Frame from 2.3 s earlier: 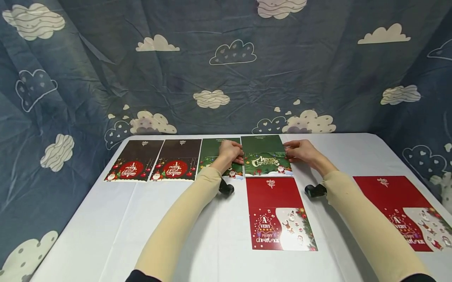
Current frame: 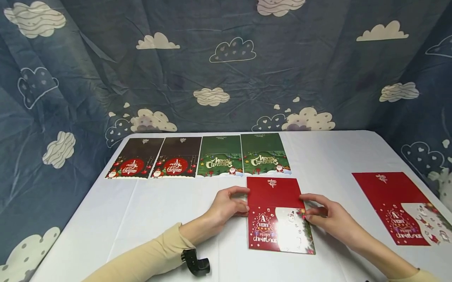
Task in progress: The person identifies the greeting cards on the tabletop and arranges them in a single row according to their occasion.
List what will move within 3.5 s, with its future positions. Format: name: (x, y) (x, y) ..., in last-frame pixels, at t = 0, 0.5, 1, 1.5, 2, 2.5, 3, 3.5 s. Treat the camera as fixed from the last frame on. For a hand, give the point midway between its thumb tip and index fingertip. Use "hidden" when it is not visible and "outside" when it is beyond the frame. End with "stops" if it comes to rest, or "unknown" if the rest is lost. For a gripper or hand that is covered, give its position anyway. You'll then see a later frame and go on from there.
red Christmas card: (277, 211) (280, 208) (291, 188) (308, 167) (315, 156) (311, 149) stops
left hand: (255, 198) (257, 194) (268, 177) (286, 160) (294, 149) (289, 145) (291, 146) (292, 147)
right hand: (307, 206) (311, 201) (325, 179) (337, 157) (343, 147) (338, 142) (337, 144) (334, 145)

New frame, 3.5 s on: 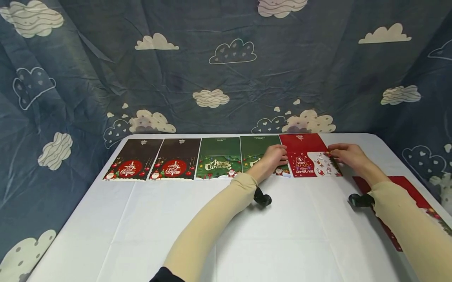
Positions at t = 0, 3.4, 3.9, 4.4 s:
red Christmas card: (401, 209) (407, 208) (396, 191) (378, 169)
left hand: (292, 150) (379, 201) (365, 180) (356, 167)

